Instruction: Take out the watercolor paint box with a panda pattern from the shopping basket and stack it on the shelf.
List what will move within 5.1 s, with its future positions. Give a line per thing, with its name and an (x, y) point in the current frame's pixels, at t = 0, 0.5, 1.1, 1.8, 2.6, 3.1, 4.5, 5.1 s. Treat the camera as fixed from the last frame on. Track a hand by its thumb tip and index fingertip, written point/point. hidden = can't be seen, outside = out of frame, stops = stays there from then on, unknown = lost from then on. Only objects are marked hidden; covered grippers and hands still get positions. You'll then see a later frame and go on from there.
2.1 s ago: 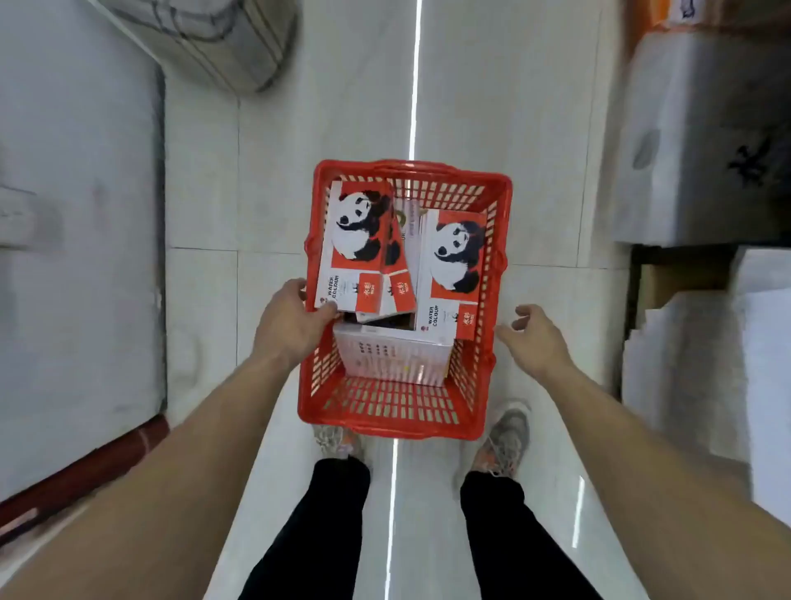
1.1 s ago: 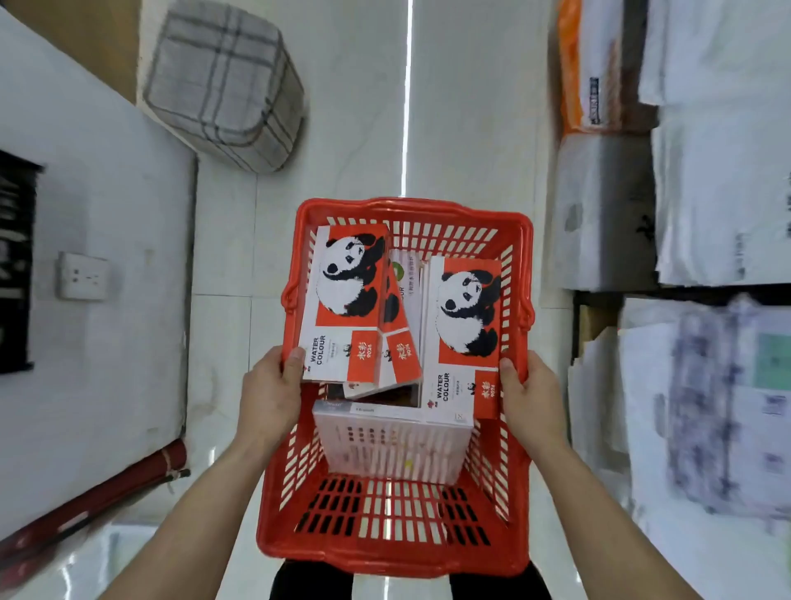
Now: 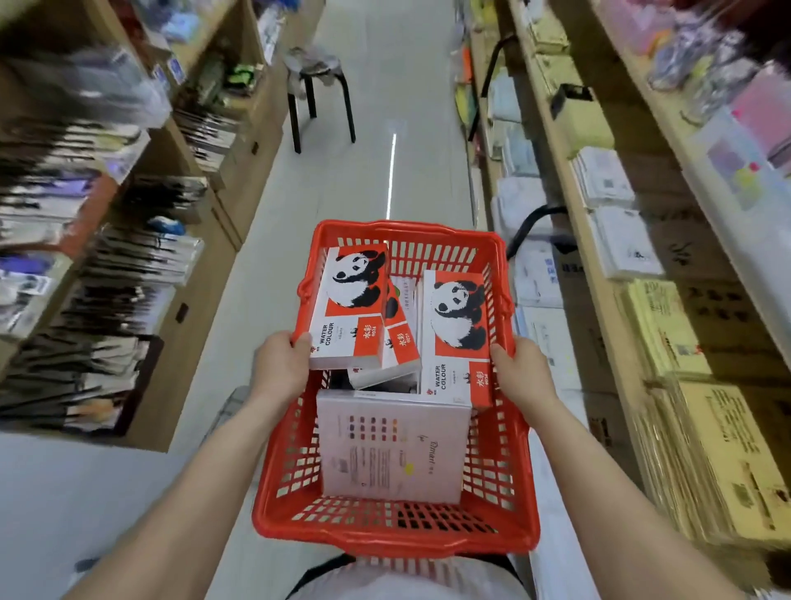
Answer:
red plastic shopping basket: (402, 386) (396, 166) (377, 28) outside outside (309, 6) stops
pair of panda watercolor boxes: (352, 307) (351, 136) (341, 19) outside outside (294, 20) (307, 2) (282, 11)
panda watercolor box: (455, 336) (427, 147) (398, 19) outside outside (323, 4) outside (324, 10)
square paint box with colorful cover: (393, 445) (394, 196) (376, 44) outside (304, 3) (307, 19) stops
stack of Marie's watercolor boxes: (404, 303) (385, 150) (368, 34) outside (307, 9) (311, 25) hidden (305, 34)
left hand: (304, 333)/(308, 349) (320, 147)/(325, 162) (321, 21)/(325, 36) outside outside (282, 8)/(276, 12) outside outside
right hand: (496, 344)/(486, 351) (453, 149)/(447, 158) (418, 19)/(415, 25) outside outside (335, 11)/(334, 11) outside (315, 7)/(321, 12)

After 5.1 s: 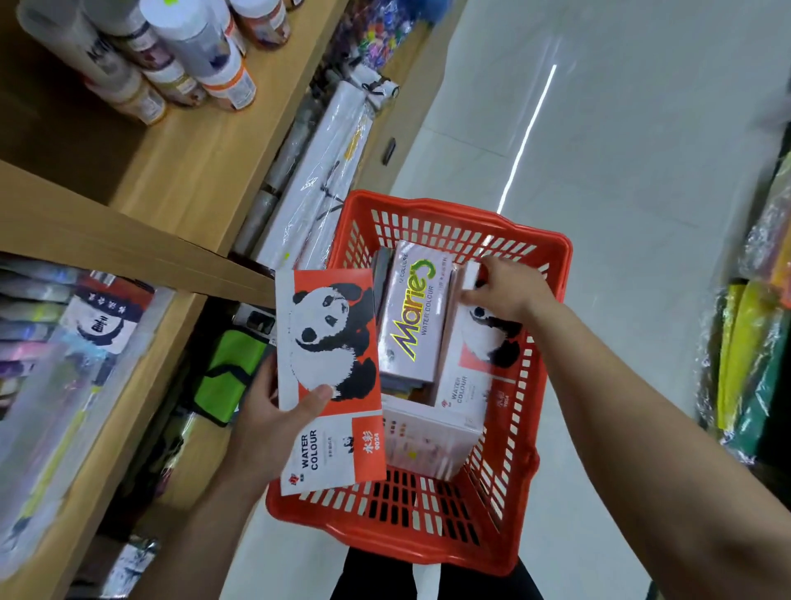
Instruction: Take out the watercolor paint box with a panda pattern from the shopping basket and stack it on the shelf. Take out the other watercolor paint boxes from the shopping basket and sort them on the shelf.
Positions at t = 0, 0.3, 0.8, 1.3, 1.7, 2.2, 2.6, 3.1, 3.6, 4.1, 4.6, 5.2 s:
pair of panda watercolor boxes: (330, 377) (337, 389) (334, 387) (228, 560) hidden hidden hidden hidden hidden hidden hidden hidden
panda watercolor box: (484, 346) (478, 351) (495, 339) (530, 425) outside hidden hidden hidden hidden hidden hidden hidden
panda watercolor box: hidden hidden (480, 400) (480, 400) (480, 400) (480, 400) (480, 400) (480, 400) (480, 400) (480, 400) (480, 400) (478, 352)
left hand: (326, 393)/(306, 355) (335, 403)/(301, 350) (331, 402)/(300, 355) outside/(146, 511) unknown
right hand: (459, 292)/(478, 271) (460, 302)/(469, 272) (489, 291)/(512, 256) (647, 391)/(630, 344) (552, 574)/(545, 527) unknown

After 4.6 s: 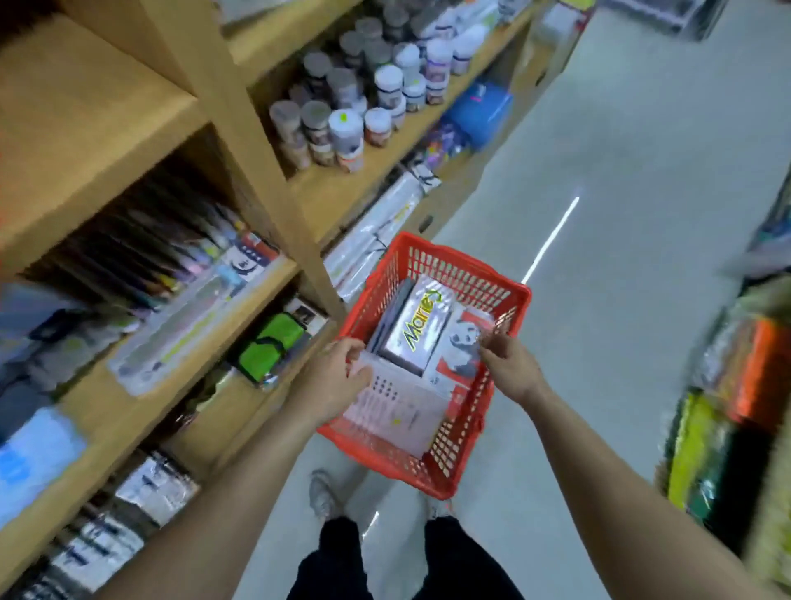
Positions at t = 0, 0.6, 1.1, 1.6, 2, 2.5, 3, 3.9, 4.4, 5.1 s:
panda watercolor box: (457, 356) (461, 351) (467, 353) (409, 277) (347, 367) (320, 447) outside hidden hidden hidden
square paint box with colorful cover: (395, 403) (395, 403) (395, 403) (395, 403) (398, 401) (406, 342) (142, 460) outside outside outside
left hand: (367, 374)/(362, 352) (464, 337)/(450, 304) (463, 343)/(454, 323) (387, 271)/(369, 251) (315, 340)/(305, 326) (263, 387)/(251, 365) outside unknown
right hand: (483, 351)/(475, 344) (500, 345)/(519, 326) (504, 339)/(522, 323) (465, 348)/(463, 334) (410, 392)/(426, 389) (448, 351)/(455, 356) (177, 518)/(162, 523) outside unknown

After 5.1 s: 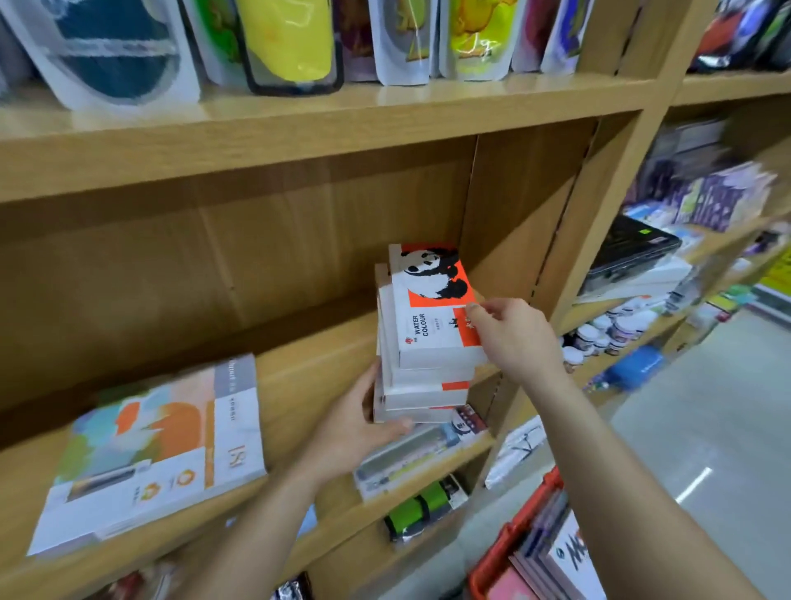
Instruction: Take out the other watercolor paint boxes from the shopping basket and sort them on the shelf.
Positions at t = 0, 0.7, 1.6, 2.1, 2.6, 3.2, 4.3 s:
pair of panda watercolor boxes: (418, 390) (475, 307) (376, 317) (376, 317) (376, 317) (376, 317) hidden
panda watercolor box: (423, 369) (477, 280) (365, 292) (365, 292) (365, 292) (365, 292) hidden
panda watercolor box: (433, 303) (490, 246) (362, 262) (362, 262) (362, 262) (362, 262) hidden
square paint box with colorful cover: (154, 448) (154, 448) (173, 444) (66, 443) outside outside hidden
stack of Marie's watercolor boxes: (575, 554) (575, 554) (575, 554) (575, 554) (575, 554) (575, 554) (581, 539)
left hand: (421, 423)/(395, 355) (472, 328)/(445, 286) (121, 510)/(48, 491) outside (29, 515)/outside (182, 504)/(201, 466) (576, 568)/(541, 528)
right hand: (473, 302)/(473, 331) (507, 350)/(514, 337) (199, 436)/(230, 383) (129, 425)/(165, 381) (80, 385)/(98, 361) (256, 463)/(268, 434) outside

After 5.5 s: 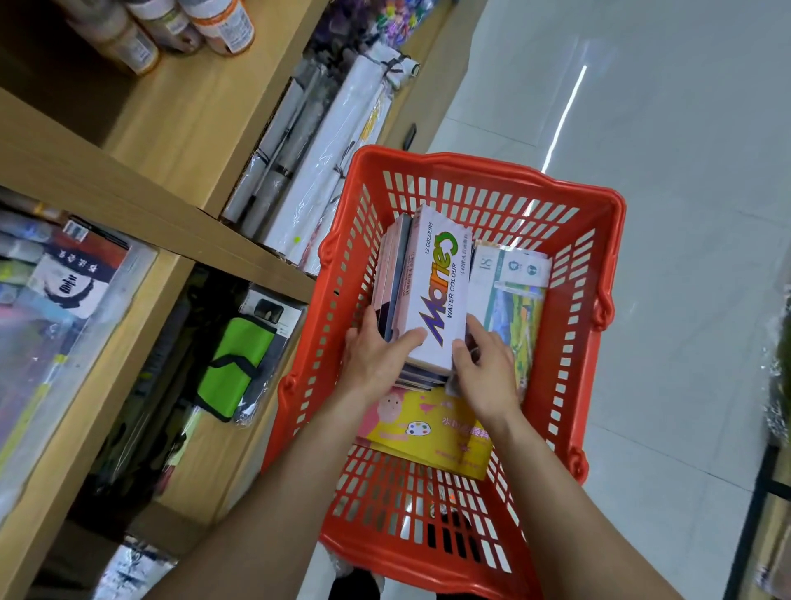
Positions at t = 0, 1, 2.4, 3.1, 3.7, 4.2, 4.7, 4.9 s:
stack of Marie's watercolor boxes: (430, 294) (414, 376) (734, 371) (721, 374) outside hidden hidden hidden
stack of landscape-print paint boxes: (507, 315) (507, 315) (500, 322) (505, 325) (366, 425) hidden hidden hidden
left hand: (423, 329)/(373, 300) (393, 449)/(363, 364) (505, 377)/(446, 331) (492, 359)/(473, 333) (353, 472)/(319, 415) unknown
right hand: (459, 341)/(465, 315) (428, 386)/(418, 358) (699, 407)/(702, 352) (692, 401)/(685, 350) (722, 511)/(704, 384) unknown

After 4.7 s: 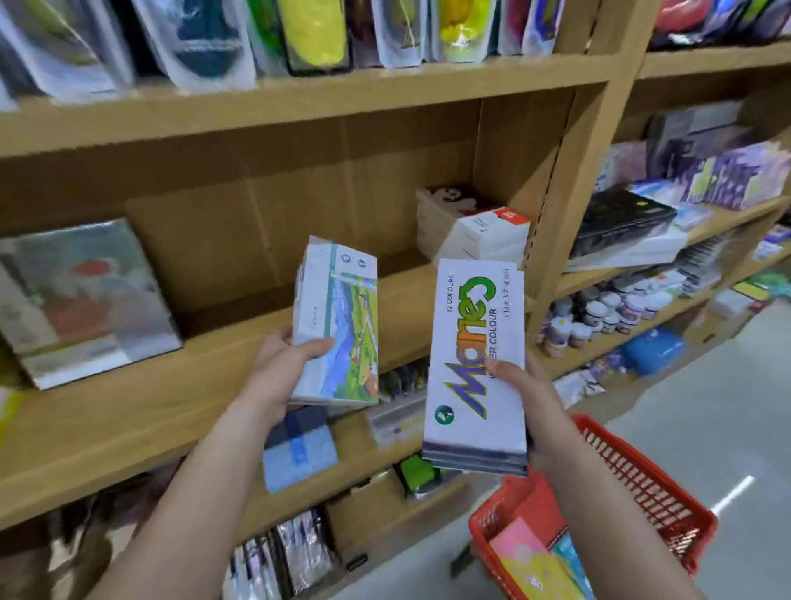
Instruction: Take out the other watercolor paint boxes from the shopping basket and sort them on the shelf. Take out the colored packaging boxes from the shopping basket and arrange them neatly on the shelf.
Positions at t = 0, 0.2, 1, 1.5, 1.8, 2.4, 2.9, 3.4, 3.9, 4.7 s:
stack of Marie's watercolor boxes: (477, 362) (441, 331) (397, 294) (433, 267) (429, 251) (432, 249) (430, 249) (430, 257) hidden hidden
stack of landscape-print paint boxes: (336, 324) (314, 332) (329, 324) (367, 288) (375, 278) (379, 276) (377, 279) (379, 283) hidden hidden
left hand: (333, 343)/(315, 334) (307, 335)/(301, 335) (319, 346)/(312, 337) (362, 306)/(352, 298) (389, 325)/(361, 294) (387, 329)/(356, 292) (381, 335)/(346, 293) (460, 443)/(454, 418) (520, 498)/(511, 468) (506, 487)/(512, 470)
right hand: (482, 368)/(485, 347) (447, 333)/(452, 318) (397, 279)/(395, 290) (445, 311)/(455, 285) (448, 291)/(462, 274) (444, 335)/(464, 300) (437, 333)/(457, 298) (550, 454)/(572, 439) (578, 556)/(593, 554) (500, 529)/(518, 527)

